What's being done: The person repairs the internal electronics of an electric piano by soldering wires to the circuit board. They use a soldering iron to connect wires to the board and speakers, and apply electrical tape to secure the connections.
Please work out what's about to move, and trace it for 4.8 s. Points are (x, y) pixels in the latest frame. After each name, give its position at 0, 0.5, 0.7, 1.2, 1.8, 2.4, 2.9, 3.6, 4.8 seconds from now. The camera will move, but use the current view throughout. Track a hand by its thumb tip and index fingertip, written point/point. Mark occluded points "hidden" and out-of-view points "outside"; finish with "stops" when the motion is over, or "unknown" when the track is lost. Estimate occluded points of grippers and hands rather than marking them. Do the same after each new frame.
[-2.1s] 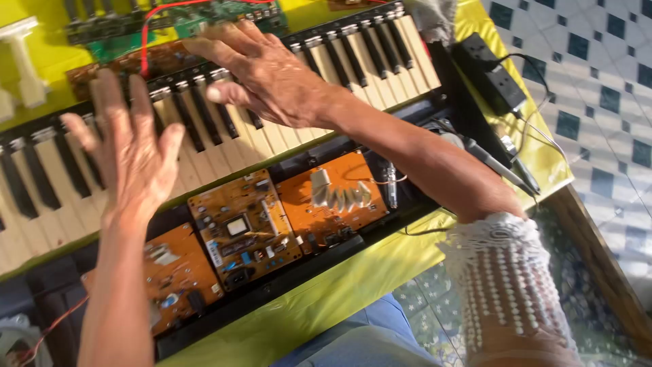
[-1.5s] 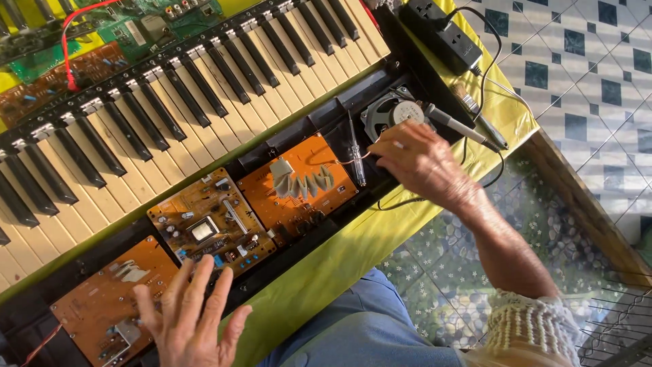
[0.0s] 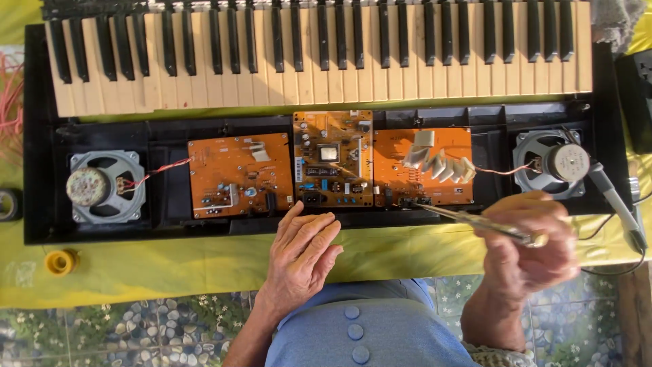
clear-handled tester screwdriver: (479, 222) (357, 205) (333, 193) (352, 190) (368, 170) (367, 168) (376, 169) (371, 172) (375, 178)
left hand: (340, 247)/(339, 224) (288, 245)/(280, 223) (273, 241)/(262, 217) (295, 216)/(292, 195) (317, 201)/(310, 197) (317, 201)/(310, 195) (318, 202)/(312, 198) (320, 202)/(315, 200) (310, 189)/(316, 168)
right hand: (485, 218)/(512, 219) (360, 216)/(376, 201) (334, 203)/(340, 190) (343, 196)/(351, 180) (359, 175)/(367, 160) (353, 172)/(362, 160) (373, 166)/(377, 159) (356, 175)/(362, 162) (366, 170)/(371, 174)

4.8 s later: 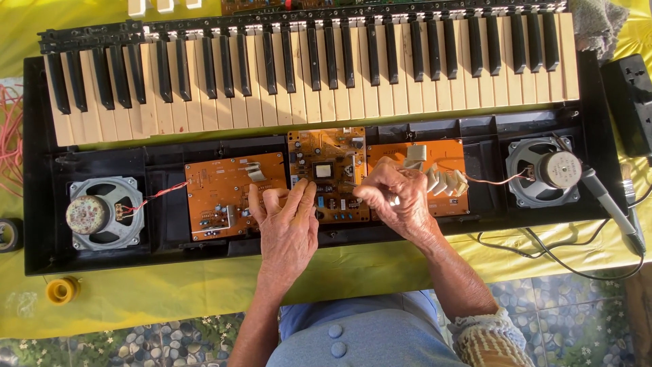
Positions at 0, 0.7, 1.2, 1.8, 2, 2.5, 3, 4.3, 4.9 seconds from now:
clear-handled tester screwdriver: (371, 193) (360, 195) (353, 192) (335, 194) (331, 193) (361, 186) (351, 198) (351, 197) (294, 195)
left hand: (308, 206)/(313, 185) (305, 213)/(314, 186) (311, 205)/(312, 184) (311, 208)/(303, 185) (310, 206)/(301, 187) (310, 208)/(302, 188) (312, 206)/(306, 185) (312, 206)/(304, 186) (279, 215)/(275, 190)
right hand: (362, 186)/(367, 189) (350, 181)/(356, 193) (348, 180)/(348, 192) (329, 191)/(335, 198) (330, 191)/(339, 199) (386, 171)/(380, 183) (328, 203)/(349, 197) (334, 205)/(348, 200) (292, 191)/(290, 190)

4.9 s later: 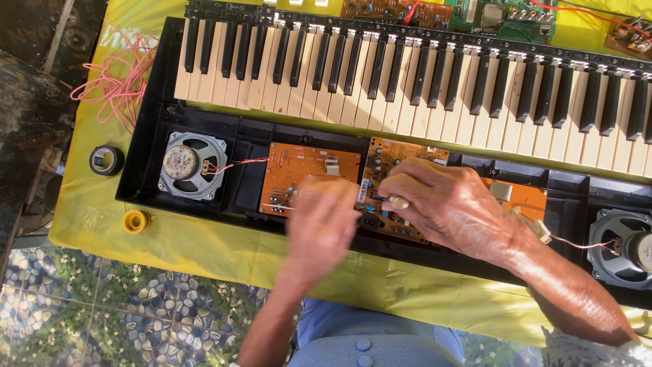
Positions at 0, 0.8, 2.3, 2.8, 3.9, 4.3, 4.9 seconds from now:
clear-handled tester screwdriver: (387, 201) (288, 136) (293, 142) (294, 139) (286, 155) (284, 152) (290, 132)
twisted red and white speaker wire: (241, 162) (252, 160) (250, 158) (259, 163) (244, 166) (245, 164) (251, 162)
left hand: (355, 215)/(356, 191) (253, 160)/(245, 154) (235, 159)/(236, 162) (255, 165)/(252, 162) (236, 158)/(246, 157) (243, 168)/(244, 160) (255, 168)/(248, 159)
right hand: (386, 197)/(384, 196) (270, 157)/(271, 150) (272, 148)/(275, 149) (274, 143)/(275, 144) (264, 174)/(266, 166) (264, 163)/(257, 151) (264, 149)/(262, 145)

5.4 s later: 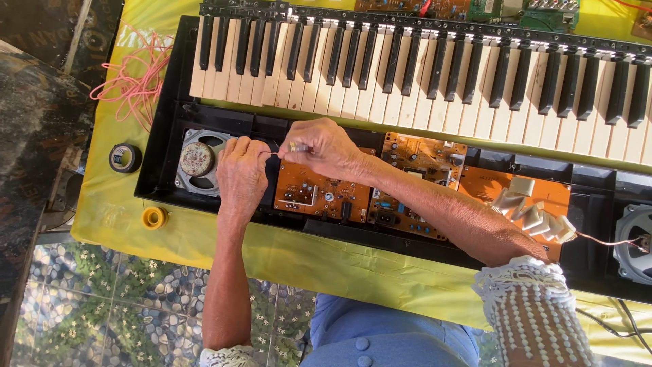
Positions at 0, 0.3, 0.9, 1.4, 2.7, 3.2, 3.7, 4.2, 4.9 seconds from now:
clear-handled tester screwdriver: (306, 149) (311, 180) (290, 168) (292, 192) (291, 139) (284, 145) (301, 140) (295, 129) (342, 121)
twisted red and white speaker wire: (272, 154) (275, 157) (278, 159) (281, 161) (264, 156) (259, 160) (258, 160) (266, 161) (259, 165)
left hand: (268, 151)/(266, 156) (270, 154)/(272, 155) (264, 172)/(273, 161) (282, 164)/(279, 163) (271, 155)/(269, 161) (268, 156)/(265, 159) (268, 157)/(265, 160) (268, 158)/(265, 161) (119, 164)/(116, 170)
right hand: (282, 157)/(280, 156) (282, 192)/(283, 193) (268, 183)/(277, 200) (269, 216)/(264, 209) (277, 150)/(275, 145) (279, 155)/(278, 147) (277, 151)/(273, 145) (279, 147)/(277, 147) (314, 154)/(323, 155)

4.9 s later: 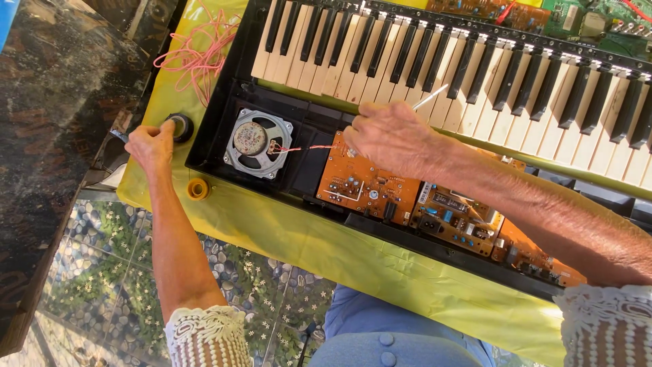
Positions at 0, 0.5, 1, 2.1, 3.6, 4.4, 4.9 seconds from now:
clear-handled tester screwdriver: (399, 115) (416, 139) (467, 166) (632, 189) (622, 179) (568, 193) (617, 186)
black electrical tape roll: (177, 128) (166, 107) (336, 142) (551, 187) (554, 177) (489, 185) (316, 150)
left hand: (168, 128)/(164, 133) (149, 103)/(149, 92) (318, 127)/(330, 118) (519, 158)/(555, 152) (542, 193)/(539, 162) (511, 211)/(497, 192) (350, 137)/(337, 134)
right hand: (364, 144)/(374, 147) (378, 145)/(387, 168) (421, 165)/(421, 165) (578, 174)/(570, 169) (566, 159)/(558, 173) (523, 175)/(522, 180) (596, 157)/(594, 163)

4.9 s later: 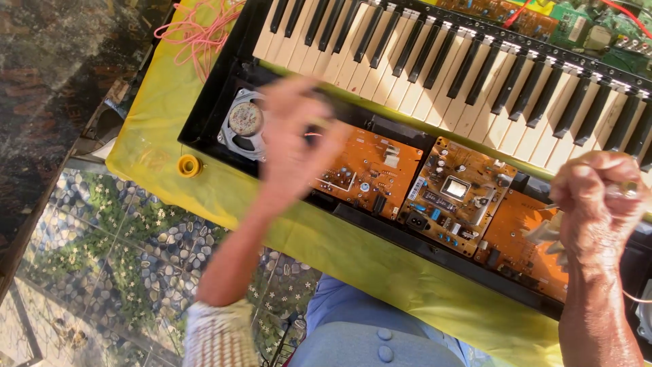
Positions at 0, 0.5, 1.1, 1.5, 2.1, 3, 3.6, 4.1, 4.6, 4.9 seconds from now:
clear-handled tester screwdriver: (601, 195) (544, 189) (442, 180) (374, 120) (363, 143) (337, 122) (338, 115) (344, 120) (345, 110) (341, 117)
black electrical tape roll: (309, 133) (176, 100) stops
twisted red and white speaker wire: (307, 135) (307, 135) (307, 135) (315, 134) (312, 136) (307, 131) (289, 130) (295, 134) (307, 131) (309, 132)
left hand: (344, 124)/(332, 120) (189, 108)/(179, 112) (334, 166)/(339, 161) (313, 144)/(314, 129) (319, 144)/(314, 139) (311, 131)/(312, 131) (284, 123)/(288, 124) (302, 138)/(303, 131) (306, 132)/(304, 134) (306, 131)/(305, 134)
right hand: (584, 166)/(582, 171) (516, 169)/(518, 167) (411, 179)/(407, 176) (346, 126)/(348, 124) (339, 154)/(339, 145) (309, 137)/(311, 136) (316, 121)/(308, 122) (318, 133)/(319, 130) (315, 112)/(317, 112) (321, 126)/(322, 125)

